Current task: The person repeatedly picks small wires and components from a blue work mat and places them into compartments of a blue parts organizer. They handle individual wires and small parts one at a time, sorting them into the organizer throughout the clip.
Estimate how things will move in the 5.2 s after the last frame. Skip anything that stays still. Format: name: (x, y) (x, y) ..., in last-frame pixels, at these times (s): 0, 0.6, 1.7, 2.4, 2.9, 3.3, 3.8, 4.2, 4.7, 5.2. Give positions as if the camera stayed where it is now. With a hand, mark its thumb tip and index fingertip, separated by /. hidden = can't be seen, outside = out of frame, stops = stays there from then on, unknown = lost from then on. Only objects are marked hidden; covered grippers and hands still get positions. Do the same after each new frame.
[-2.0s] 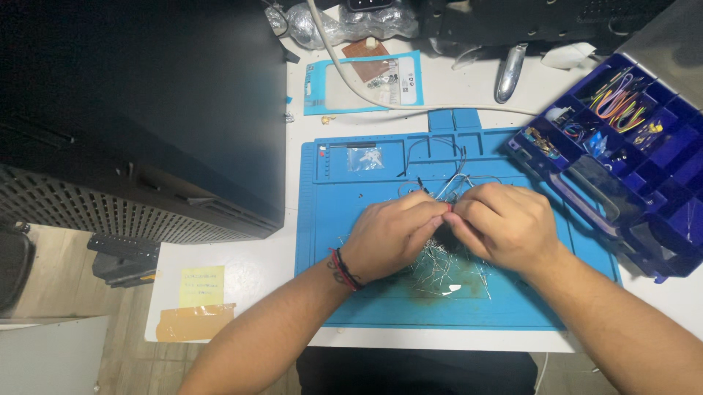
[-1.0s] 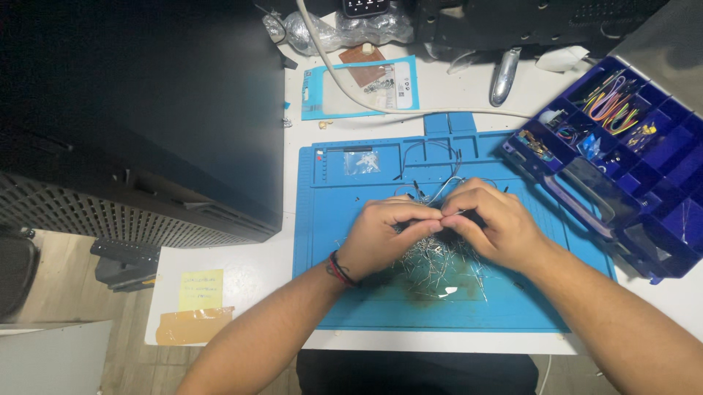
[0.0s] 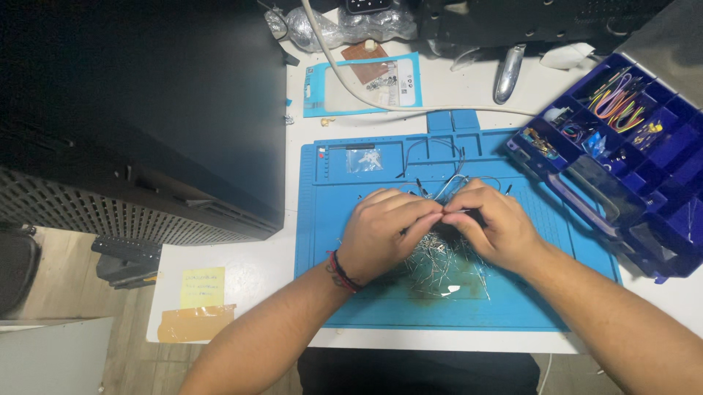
red jumper wire: (443, 211) (442, 207) (441, 207) (437, 205) (438, 205) (441, 207) (444, 207) (443, 211) (443, 194) (612, 124)
left hand: (436, 214)/(443, 209) (434, 210)/(440, 207) (432, 207)/(432, 205) (432, 210)/(431, 206) (432, 209)/(428, 206) (432, 210)/(433, 206) (437, 212)/(444, 205) (437, 215)/(444, 207) (428, 204)/(430, 176) (421, 204)/(428, 188)
right hand: (446, 213)/(448, 211) (450, 199)/(441, 202) (442, 214)/(441, 205) (442, 208)/(444, 205) (443, 210)/(448, 207) (442, 207)/(441, 206) (445, 206)/(448, 206) (443, 209)/(444, 211) (460, 188)/(450, 196) (632, 116)/(628, 106)

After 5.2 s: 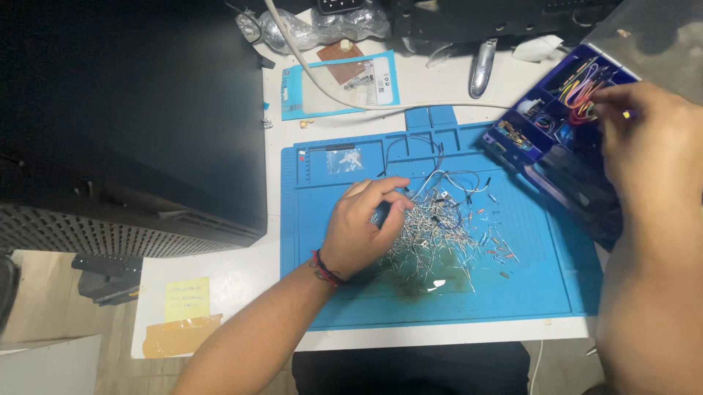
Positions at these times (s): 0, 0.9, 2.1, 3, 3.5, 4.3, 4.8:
red jumper wire: (581, 113) (542, 120) (540, 119) (539, 121) stops
right hand: (600, 105)/(595, 94) (562, 141)/(543, 118) (548, 148)/(555, 134) (549, 138)/(553, 142) (543, 126)/(547, 125) (448, 195)/(441, 168) (449, 181)/(452, 177)

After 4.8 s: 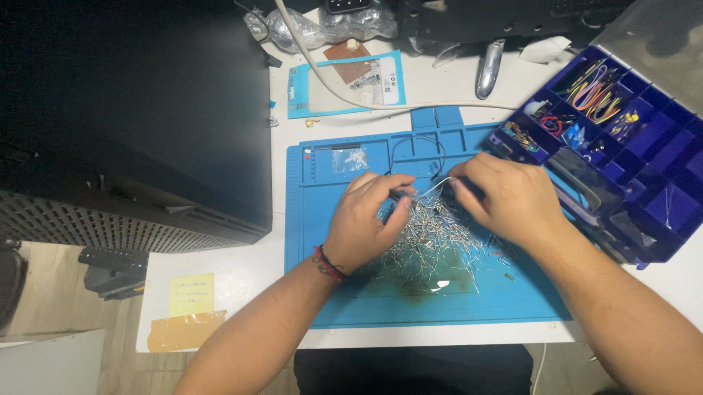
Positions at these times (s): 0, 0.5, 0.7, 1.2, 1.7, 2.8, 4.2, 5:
white jumper wire: (445, 181) (438, 188) (438, 186) (437, 179) (420, 175) (463, 219) (414, 212) (451, 224)
left hand: (406, 197)/(413, 181) (416, 201)/(422, 193) (412, 198)/(417, 193) (414, 203)/(416, 195) (390, 192)/(404, 185) (430, 234)/(445, 231) (391, 192)/(403, 180) (437, 243)/(453, 239)
right hand: (455, 181)/(457, 177) (446, 188)/(448, 186) (436, 202)/(441, 183) (435, 230)/(430, 171) (429, 216)/(427, 165) (443, 194)/(443, 162) (422, 237)/(435, 236) (461, 212)/(455, 204)

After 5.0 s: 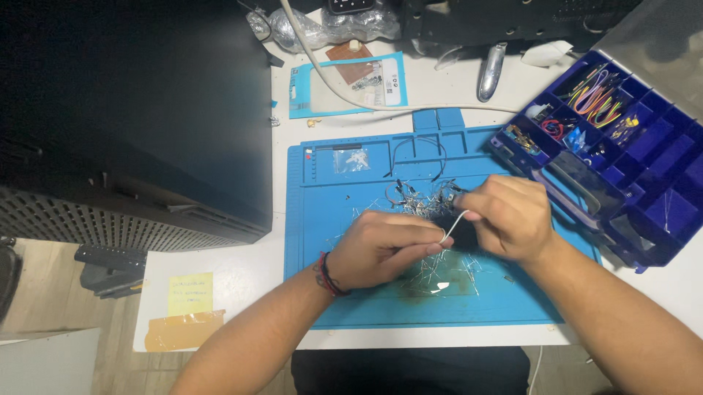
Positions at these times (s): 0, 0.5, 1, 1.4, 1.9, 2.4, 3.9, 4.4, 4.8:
white jumper wire: (454, 227) (419, 212) (441, 220) (431, 222) (435, 226) (436, 218) (426, 207) stops
left hand: (438, 246)/(454, 242) (418, 217)/(429, 206) (425, 227)/(444, 224) (421, 222)/(435, 222) (425, 224)/(437, 220) (431, 227)/(439, 218) (421, 207)/(423, 205) stops
right hand: (463, 215)/(456, 206) (427, 232)/(438, 231) (436, 234)/(445, 229) (431, 220)/(437, 219) (432, 228)/(442, 227) (439, 220)/(447, 219) (438, 208)/(427, 211) (433, 204)/(426, 206) (432, 213)/(427, 207)

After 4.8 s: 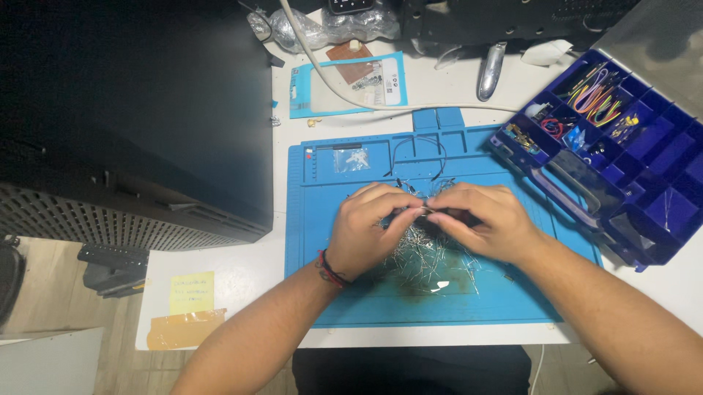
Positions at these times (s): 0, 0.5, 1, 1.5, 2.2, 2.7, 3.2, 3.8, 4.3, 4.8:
white jumper wire: (426, 208) (426, 209) (432, 214) (428, 203) (501, 148) (550, 124) stops
gray jumper wire: hidden hidden hidden hidden hidden hidden hidden hidden (392, 218) (419, 214)
left hand: (419, 206)/(423, 203) (422, 209)/(422, 204) (424, 211)/(426, 207) (417, 206)/(425, 200) (422, 207)/(420, 190) (414, 203)/(417, 195) (408, 197)/(412, 191) (378, 234)/(360, 216) (370, 223)/(368, 215) (414, 219)/(408, 209)
right hand: (431, 212)/(427, 206) (430, 211)/(429, 210) (432, 215)/(435, 210) (433, 204)/(432, 206) (515, 145)/(511, 137) (565, 122)/(564, 115) (549, 143)/(551, 123) (416, 267)/(400, 216) (416, 236)/(419, 221) (425, 214)/(425, 211)

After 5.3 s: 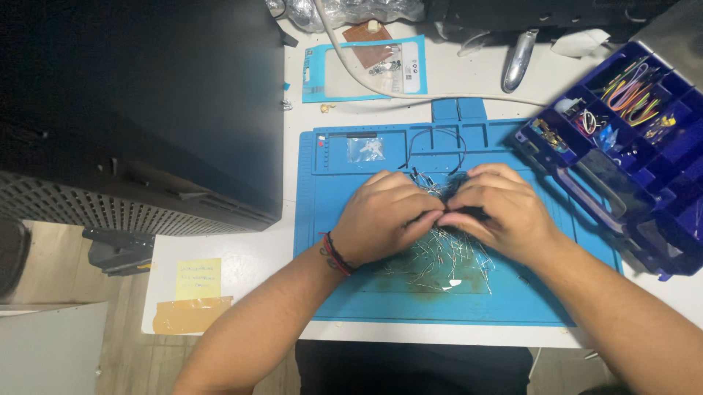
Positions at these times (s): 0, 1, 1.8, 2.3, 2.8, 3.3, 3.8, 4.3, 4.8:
gray jumper wire: (445, 212) (467, 208) (430, 196) (483, 207) (435, 205) (450, 212) (453, 228) (449, 212) (452, 202)
left hand: (440, 214)/(443, 207) (456, 251)/(468, 244) (411, 175)/(425, 163) (454, 238)/(471, 235) (437, 203)/(442, 189) (441, 215)/(455, 212) (448, 237)/(458, 231) (442, 215)/(450, 203) (442, 205)/(449, 200)
right hand: (439, 215)/(449, 206) (477, 179)/(471, 176) (449, 236)/(445, 235) (507, 175)/(496, 175) (438, 232)/(440, 228) (454, 205)/(447, 205) (449, 228)/(457, 230) (452, 216)/(454, 216) (463, 195)/(456, 193)

